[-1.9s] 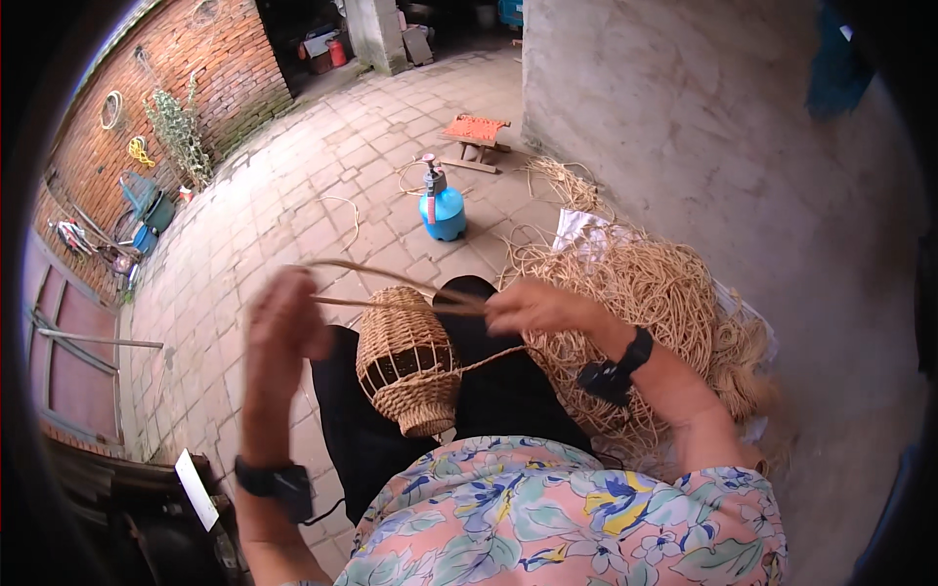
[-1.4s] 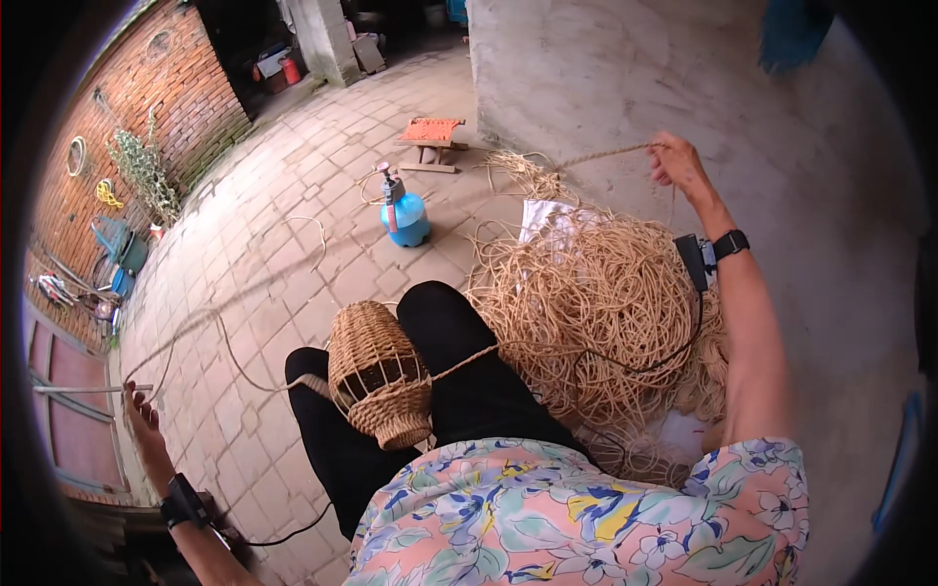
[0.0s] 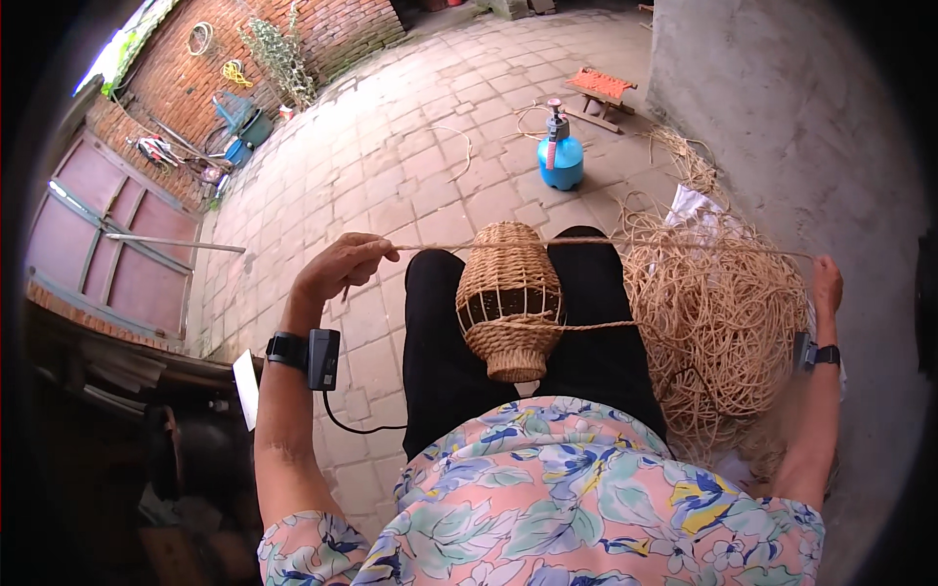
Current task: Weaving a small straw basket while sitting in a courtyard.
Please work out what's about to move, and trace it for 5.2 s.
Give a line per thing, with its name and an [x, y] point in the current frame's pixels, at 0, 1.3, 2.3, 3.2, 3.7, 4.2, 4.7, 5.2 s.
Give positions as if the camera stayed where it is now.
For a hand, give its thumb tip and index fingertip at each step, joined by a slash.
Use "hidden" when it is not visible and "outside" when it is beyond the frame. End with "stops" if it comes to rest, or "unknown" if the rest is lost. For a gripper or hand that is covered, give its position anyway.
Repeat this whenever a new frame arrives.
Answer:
small woven straw basket: [510, 300] [523, 289] [506, 294] [518, 290] [523, 300] [508, 305] [494, 306] [489, 306]
long twisted straw cord: [586, 240] [577, 261] [575, 314] [570, 304] [558, 294] [539, 292] [503, 289] [477, 294]
left hand: [386, 241]/[393, 261] [479, 292]/[481, 283] [554, 302]/[578, 285] [553, 300]/[593, 264] [520, 291]/[544, 243] [509, 275]/[534, 249] [466, 299]/[478, 253] [419, 295]/[421, 263]
right hand: [817, 257]/[818, 258] [603, 282]/[601, 276] [591, 323]/[593, 316] [575, 317]/[582, 300] [572, 307]/[577, 299] [553, 291]/[556, 279] [532, 291]/[531, 285] [519, 295]/[517, 279]

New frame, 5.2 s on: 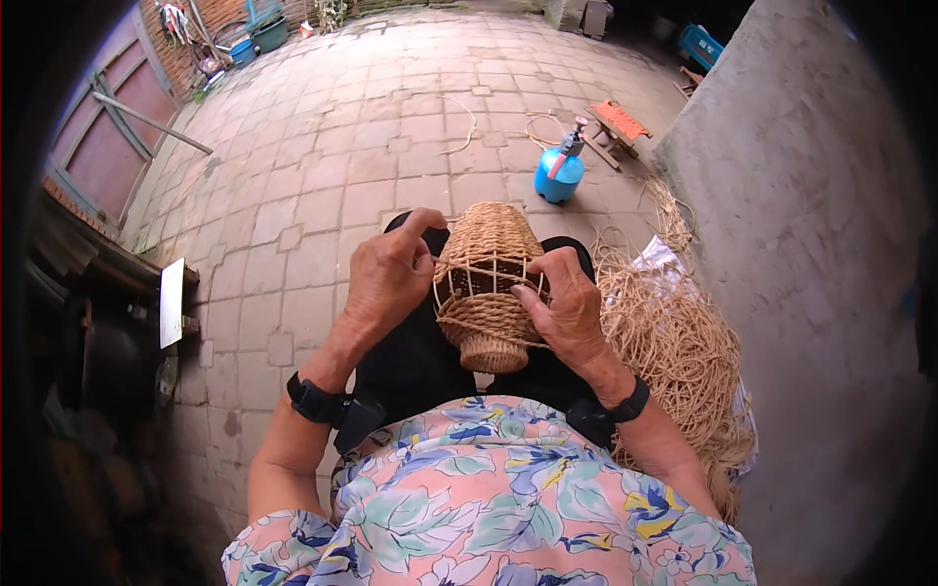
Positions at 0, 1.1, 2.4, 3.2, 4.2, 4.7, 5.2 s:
left hand: [423, 252]/[440, 220] [464, 285]/[467, 279] [499, 289]/[489, 285] [495, 290]/[489, 281] [498, 284]/[492, 282] [495, 284]/[492, 280] [489, 284]/[488, 282]
right hand: [526, 286]/[533, 270] [613, 497]/[544, 499] [509, 268]/[512, 270] [498, 259]/[515, 264] [510, 276]/[513, 276] [512, 281]/[512, 277] [509, 269]/[509, 254]

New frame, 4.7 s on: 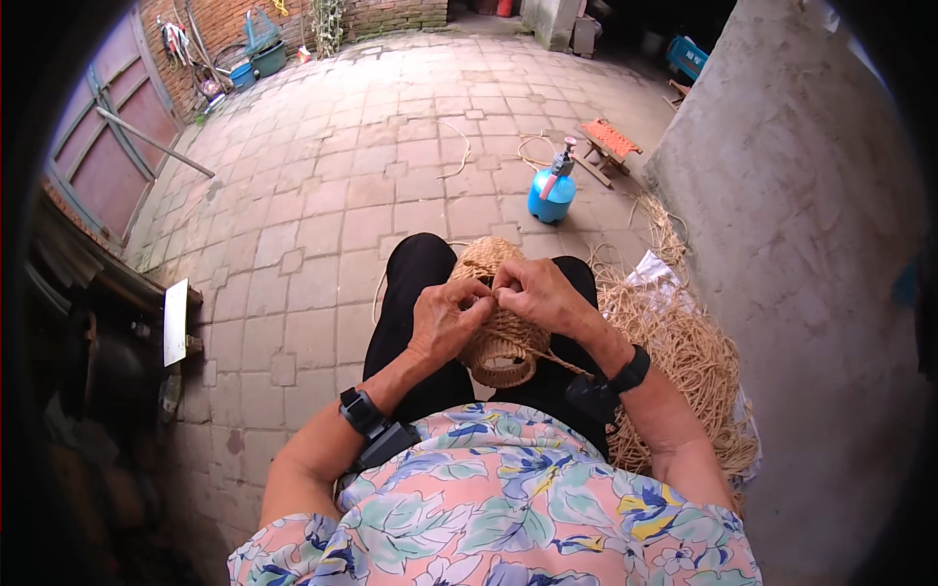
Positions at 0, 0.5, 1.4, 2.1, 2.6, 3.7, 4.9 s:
right hand: [504, 297]/[504, 294] [501, 286]/[500, 273] [488, 256]/[510, 257] [511, 292]/[503, 287] [517, 294]/[506, 290] [495, 295]/[499, 287] [506, 302]/[510, 292]

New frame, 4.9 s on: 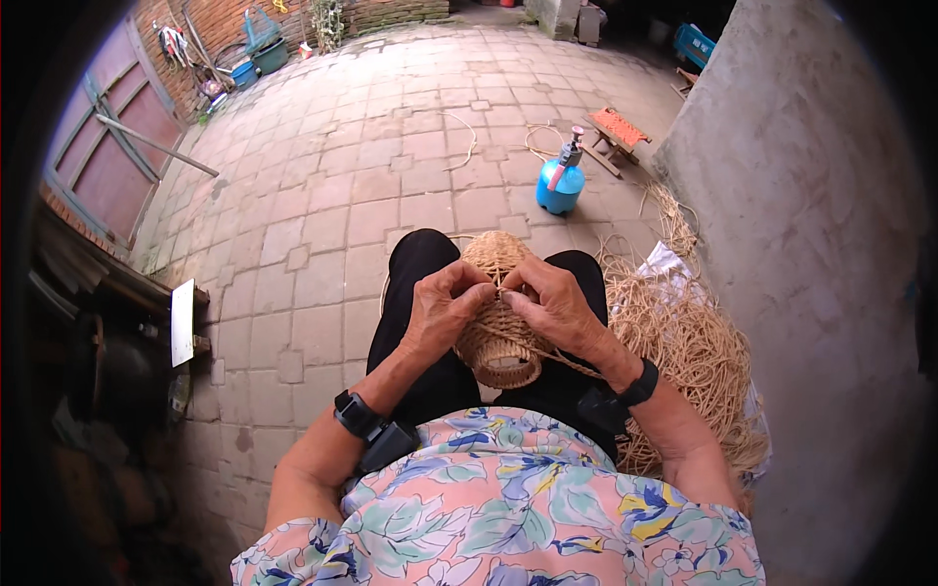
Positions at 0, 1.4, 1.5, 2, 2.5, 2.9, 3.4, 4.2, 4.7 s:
right hand: [511, 301]/[515, 289] [506, 296]/[505, 292] [506, 294]/[508, 290] [501, 290]/[509, 284] [502, 298]/[505, 292] [504, 290]/[505, 284] [504, 292]/[502, 289] [519, 285]/[517, 277] [540, 273]/[540, 256]

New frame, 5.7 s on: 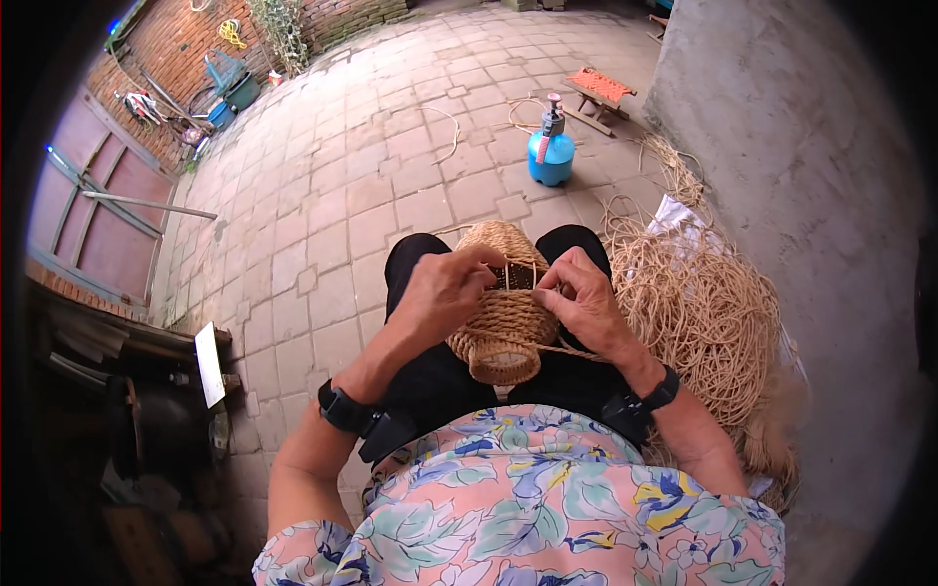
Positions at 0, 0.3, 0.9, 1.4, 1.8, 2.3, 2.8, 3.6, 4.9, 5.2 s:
small woven straw basket: [500, 302] [504, 301] [498, 294] [509, 295] [514, 287] [500, 295] stops
long twisted straw cord: [513, 292] [522, 282] [532, 288] [545, 296] [561, 314] [523, 303] [522, 295] [517, 293] [550, 283] [558, 277]
left hand: [484, 276]/[494, 262] [486, 277]/[491, 266] [438, 294]/[433, 287] [485, 269]/[494, 262] [500, 280]/[503, 270] [473, 299]/[472, 302] [485, 306]/[475, 314] [488, 306]/[472, 316] [467, 266]/[469, 244] [521, 309]/[525, 302]
right hand: [540, 297]/[547, 292] [563, 269]/[568, 262] [581, 302]/[589, 309] [594, 311]/[600, 318] [587, 328]/[596, 317] [551, 344]/[548, 322] [548, 279]/[537, 281] [508, 296]/[512, 289] [607, 290]/[596, 311] [609, 284]/[596, 305]

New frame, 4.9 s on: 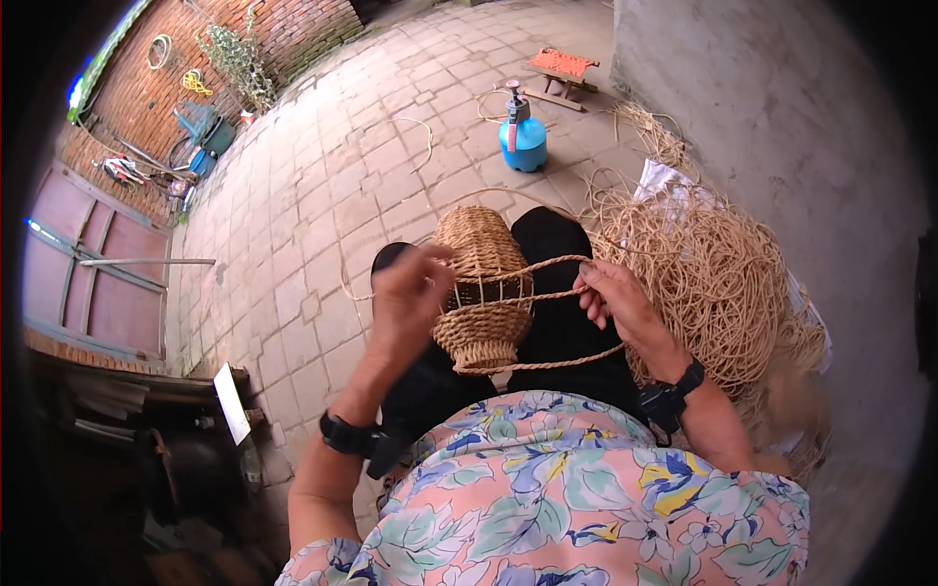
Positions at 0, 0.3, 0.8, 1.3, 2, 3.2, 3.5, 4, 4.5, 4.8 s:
long twisted straw cord: [528, 268] [532, 261] [476, 229] [463, 251] [516, 269] [480, 279] [500, 270] [507, 268] [477, 275] [505, 275]
left hand: [437, 267]/[435, 246] [502, 299]/[505, 291] [470, 298]/[466, 293] [462, 298]/[461, 291] [473, 298]/[477, 290] [377, 301]/[379, 289] [229, 349]/[227, 345] [322, 323]/[314, 315] [356, 300]/[350, 279] [435, 282]/[436, 267]
right hand: [585, 265]/[580, 288] [585, 258]/[576, 282] [497, 249]/[492, 249] [480, 288]/[482, 278] [557, 255]/[563, 245] [550, 278]/[562, 274] [662, 246]/[665, 247] [670, 258]/[677, 260] [516, 272]/[529, 257] [541, 275]/[557, 262]

